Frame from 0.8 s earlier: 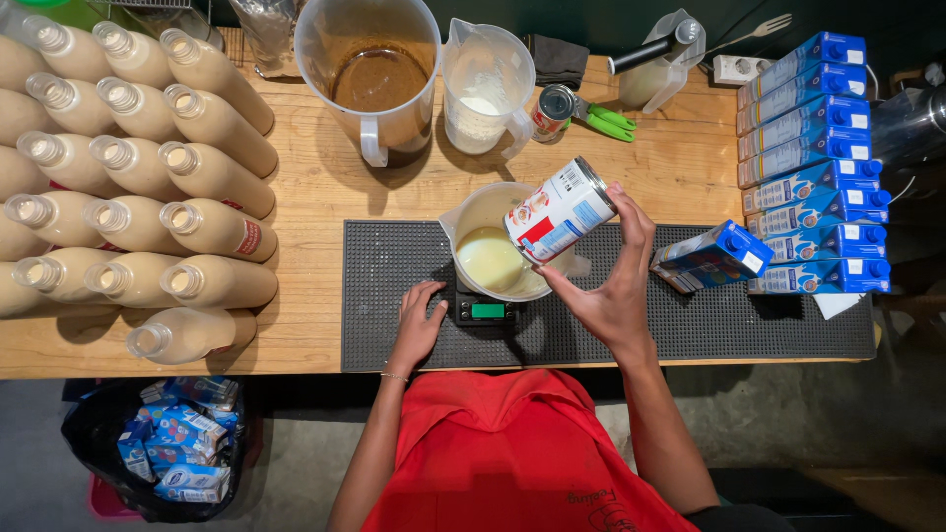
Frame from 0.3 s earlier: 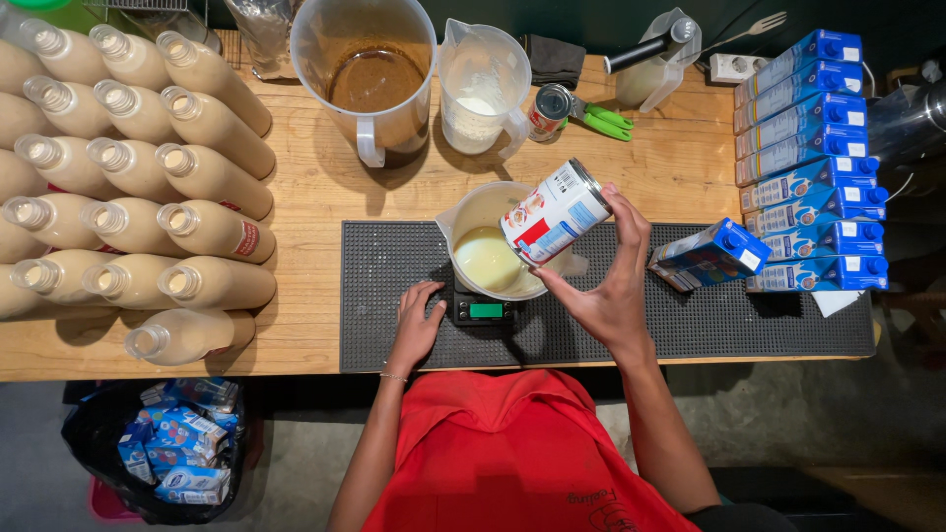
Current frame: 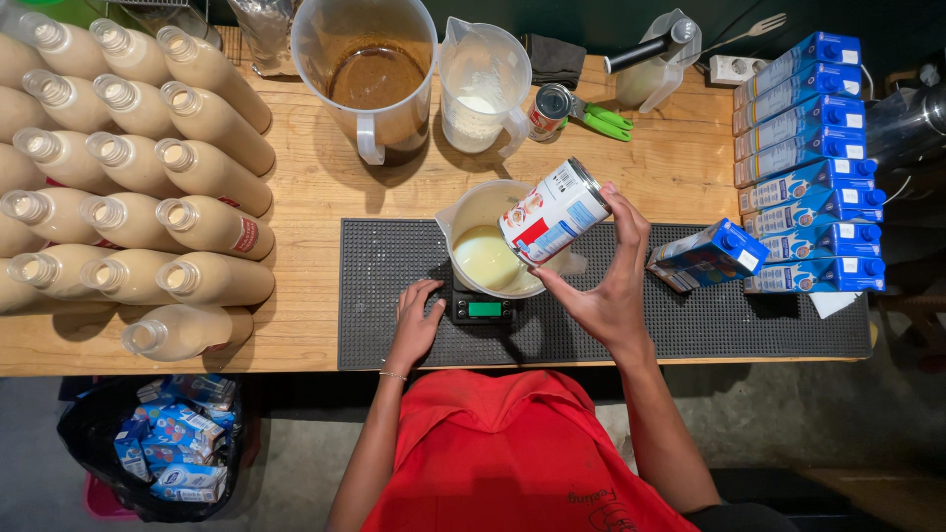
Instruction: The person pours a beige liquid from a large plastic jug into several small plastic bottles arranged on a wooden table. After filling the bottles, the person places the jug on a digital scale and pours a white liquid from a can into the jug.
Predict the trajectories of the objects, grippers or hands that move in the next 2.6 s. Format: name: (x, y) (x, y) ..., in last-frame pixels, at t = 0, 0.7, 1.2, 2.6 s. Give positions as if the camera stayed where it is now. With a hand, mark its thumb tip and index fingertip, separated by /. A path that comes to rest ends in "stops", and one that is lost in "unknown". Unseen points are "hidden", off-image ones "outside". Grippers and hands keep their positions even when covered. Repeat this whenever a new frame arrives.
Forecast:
left hand: (443, 309)/(443, 290) (443, 308)/(443, 290) (442, 309)/(442, 291) (430, 295)/(429, 269)
right hand: (535, 276)/(615, 204) (534, 281)/(612, 207) (533, 277)/(613, 206) (580, 214)/(557, 222)

